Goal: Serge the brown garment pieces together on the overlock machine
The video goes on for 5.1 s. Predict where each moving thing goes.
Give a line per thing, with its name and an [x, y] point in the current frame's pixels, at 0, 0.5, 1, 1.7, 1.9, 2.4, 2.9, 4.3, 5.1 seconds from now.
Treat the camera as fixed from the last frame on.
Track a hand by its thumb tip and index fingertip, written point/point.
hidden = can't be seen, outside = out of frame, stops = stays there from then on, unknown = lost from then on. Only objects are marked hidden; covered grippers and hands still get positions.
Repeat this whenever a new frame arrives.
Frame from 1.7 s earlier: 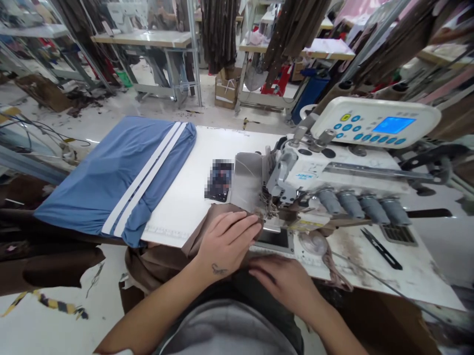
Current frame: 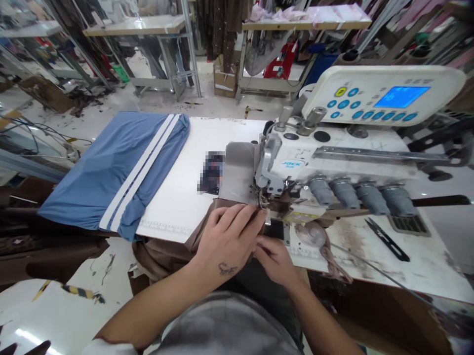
brown garment: [193, 247] [215, 244] [237, 241] [240, 238] [242, 239] [240, 235] [234, 227] [223, 218] [213, 226]
left hand: [259, 235]/[265, 212] [257, 236]/[267, 217] [259, 230]/[265, 212] [256, 224]/[262, 207] [258, 220]/[261, 202] [256, 200]/[262, 188] [252, 179]/[255, 175] [199, 238]/[200, 226] [179, 242]/[178, 227]
right hand: [252, 243]/[249, 253] [282, 229]/[270, 217] [255, 239]/[252, 250] [254, 241]/[256, 254] [254, 241]/[255, 253] [255, 240]/[260, 256] [256, 242]/[263, 259] [254, 242]/[254, 251] [258, 239]/[260, 256]

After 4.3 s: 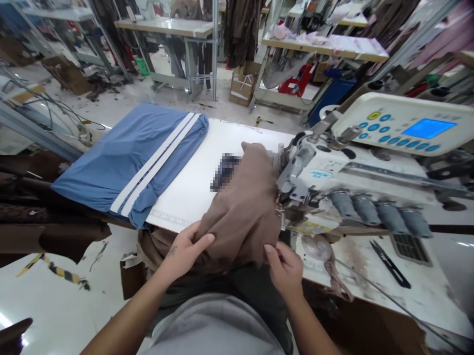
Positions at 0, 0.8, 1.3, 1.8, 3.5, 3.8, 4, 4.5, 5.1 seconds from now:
brown garment: [237, 217] [227, 223] [225, 225] [220, 231] [213, 200] [205, 204] [213, 209] [222, 205] [216, 206]
left hand: [213, 233]/[212, 221] [193, 233]/[191, 219] [188, 240]/[185, 227] [176, 263]/[170, 257] unknown
right hand: [266, 244]/[263, 254] [271, 242]/[270, 259] [271, 247]/[269, 247] [266, 247]/[271, 266] [269, 241]/[276, 257] [295, 285]/[280, 283] [273, 253]/[263, 247] [265, 249]/[269, 269] [266, 241]/[266, 252]

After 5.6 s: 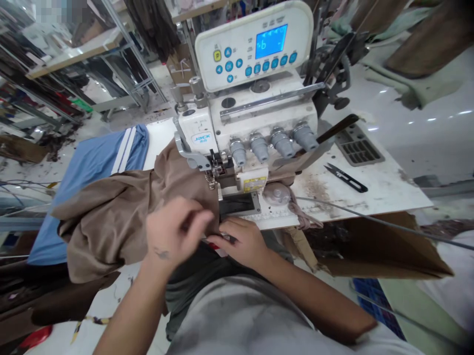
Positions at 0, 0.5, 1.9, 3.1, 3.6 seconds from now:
brown garment: [141, 209] [145, 211] [134, 207] [112, 215] [115, 224]
left hand: [197, 186]/[195, 180] [207, 246]/[214, 242] [191, 221]/[208, 208] [177, 214]/[184, 206] [205, 229]/[207, 220]
right hand: [211, 232]/[220, 239] [215, 240]/[221, 252] [221, 216]/[206, 217] [205, 231]/[204, 225] [220, 222]/[220, 222]

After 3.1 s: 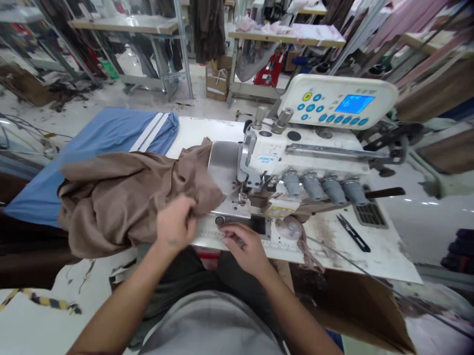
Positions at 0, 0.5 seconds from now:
brown garment: [137, 197] [147, 209]
left hand: [198, 217]/[206, 210] [232, 242]/[237, 234]
right hand: [222, 242]/[219, 235] [246, 239]/[241, 238]

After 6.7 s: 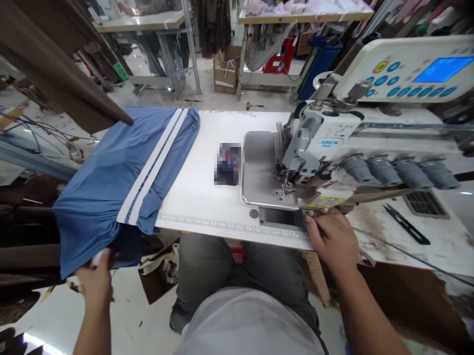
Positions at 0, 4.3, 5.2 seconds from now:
white earbud case: [98, 257] [239, 262] [219, 269]
left hand: [121, 247]/[111, 245] [239, 280]/[229, 241] [216, 283]/[214, 258]
right hand: [311, 220]/[313, 230] [268, 283]/[257, 277] [224, 274]/[216, 258]

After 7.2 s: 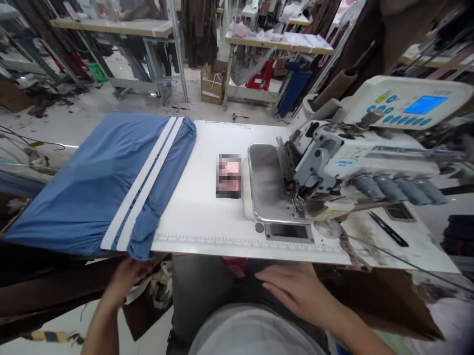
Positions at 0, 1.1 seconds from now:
black smartphone: [230, 176] [227, 163]
right hand: [267, 281]/[255, 276] [293, 243]/[283, 244]

